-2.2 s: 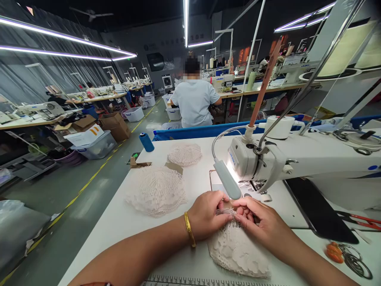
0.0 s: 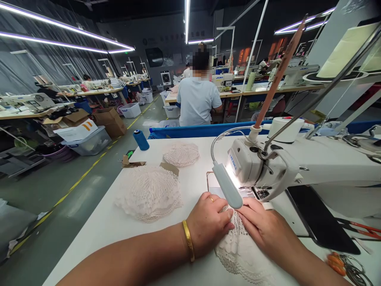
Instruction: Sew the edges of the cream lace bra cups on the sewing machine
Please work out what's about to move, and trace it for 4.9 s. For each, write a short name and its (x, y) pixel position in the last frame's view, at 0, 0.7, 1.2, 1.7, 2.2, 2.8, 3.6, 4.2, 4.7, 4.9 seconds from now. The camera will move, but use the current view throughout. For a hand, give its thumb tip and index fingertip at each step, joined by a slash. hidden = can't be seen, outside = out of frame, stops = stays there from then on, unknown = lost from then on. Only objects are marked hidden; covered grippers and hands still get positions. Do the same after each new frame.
cream lace bra cup: (240, 249) (240, 238) (236, 230) (236, 208) (235, 208) (236, 215) (234, 211) (237, 210) (235, 216) (234, 212)
left hand: (233, 223)/(227, 219) (233, 221)/(232, 210) (233, 258)/(226, 227) (226, 208)/(228, 210) (240, 218)/(238, 214) (231, 228)/(231, 234) (228, 207)/(232, 213) (235, 217)/(227, 221) (229, 220)/(227, 226) (227, 213)/(224, 220)
right hand: (242, 214)/(234, 217) (244, 207)/(231, 202) (241, 239)/(236, 219) (245, 211)/(240, 211) (245, 210)/(241, 215) (246, 232)/(250, 242) (242, 212)/(236, 213) (245, 214)/(236, 219) (253, 220)/(236, 219) (253, 216)/(238, 215)

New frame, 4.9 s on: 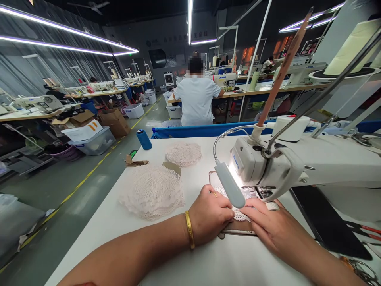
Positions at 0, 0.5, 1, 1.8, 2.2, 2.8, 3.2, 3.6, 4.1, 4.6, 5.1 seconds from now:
cream lace bra cup: (237, 212) (234, 209) (221, 185) (229, 226) (235, 230) (238, 223) (237, 216) (235, 212) (227, 200) (218, 181) (220, 186)
left hand: (230, 213)/(227, 219) (225, 213)/(225, 220) (226, 201)/(223, 209) (230, 216)/(221, 214) (230, 222)/(222, 221) (231, 217)/(224, 218) (234, 231)/(230, 230) (231, 219)/(226, 220) (227, 215)/(225, 220) (228, 204)/(224, 206) (223, 206)/(213, 200)
right hand: (256, 217)/(241, 215) (255, 219)/(239, 219) (255, 213)/(242, 212) (251, 220)/(232, 215) (253, 222)/(239, 221) (256, 217)/(241, 219) (256, 224)/(239, 226) (257, 218)/(238, 217) (253, 217)/(239, 216) (256, 211)/(236, 195) (243, 219)/(224, 207)

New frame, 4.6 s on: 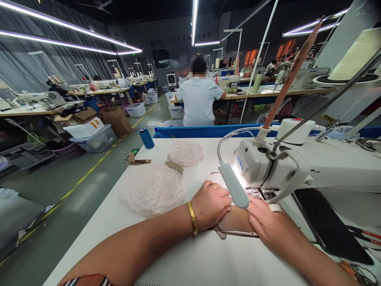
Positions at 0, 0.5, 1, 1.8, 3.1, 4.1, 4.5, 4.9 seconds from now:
cream lace bra cup: (220, 181) (222, 187) (215, 233) (238, 254) (237, 255) (246, 260) (257, 265) (251, 253)
left hand: (230, 205)/(225, 206) (224, 207)/(214, 200) (212, 200)/(207, 194) (241, 227)/(238, 209) (233, 213)/(235, 217) (237, 225)/(240, 227) (240, 234)/(232, 234) (237, 222)/(228, 225)
right hand: (257, 212)/(237, 196) (245, 220)/(225, 207) (239, 255)/(220, 248) (246, 218)/(240, 221) (246, 221)/(239, 224) (257, 234)/(252, 238) (246, 222)/(256, 234) (245, 212)/(245, 215)

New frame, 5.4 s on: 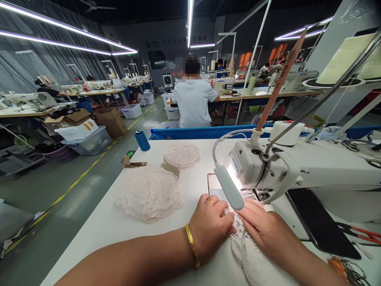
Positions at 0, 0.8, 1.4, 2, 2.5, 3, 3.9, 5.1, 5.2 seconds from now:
cream lace bra cup: (246, 246) (245, 239) (247, 214) (238, 218) (236, 216) (236, 214) (238, 210) (227, 208) (227, 208)
left hand: (236, 227)/(228, 220) (236, 223)/(229, 217) (224, 217)/(232, 211) (234, 224)/(229, 227) (231, 217)/(226, 218) (228, 215)/(227, 216) unknown
right hand: (243, 216)/(231, 212) (246, 210)/(233, 201) (246, 214)/(242, 218) (243, 235)/(244, 236) (243, 227)/(235, 222) (244, 223)/(235, 220) (245, 218)/(234, 202) (248, 221)/(239, 228) (248, 220)/(240, 227)

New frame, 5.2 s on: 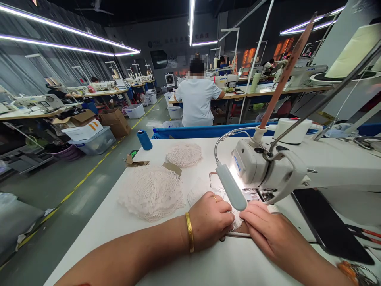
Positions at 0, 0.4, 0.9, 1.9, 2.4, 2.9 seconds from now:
cream lace bra cup: (229, 208) (219, 194) (219, 191) (222, 195) (217, 208) (216, 206)
left hand: (232, 222)/(225, 224) (227, 223)/(227, 226) (227, 218)/(227, 221) (214, 209)/(212, 211) (223, 218)/(215, 205) (220, 224)/(216, 200)
right hand: (251, 220)/(243, 228) (252, 218)/(237, 214) (250, 217)/(235, 212) (248, 216)/(232, 204) (240, 234)/(221, 224) (239, 231)/(222, 216)

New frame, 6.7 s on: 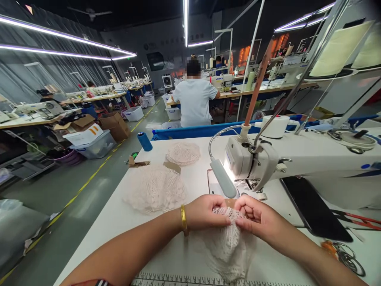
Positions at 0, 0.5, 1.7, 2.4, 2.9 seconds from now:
cream lace bra cup: (230, 241) (228, 242) (235, 248) (229, 236) (229, 230)
left hand: (234, 228)/(222, 217) (234, 216)/(233, 217) (239, 233)/(237, 235) (228, 210)/(223, 217) (231, 211)/(226, 210)
right hand: (234, 215)/(236, 219) (235, 211)/(232, 212) (245, 231)/(251, 244) (235, 202)/(236, 207) (240, 206)/(234, 211)

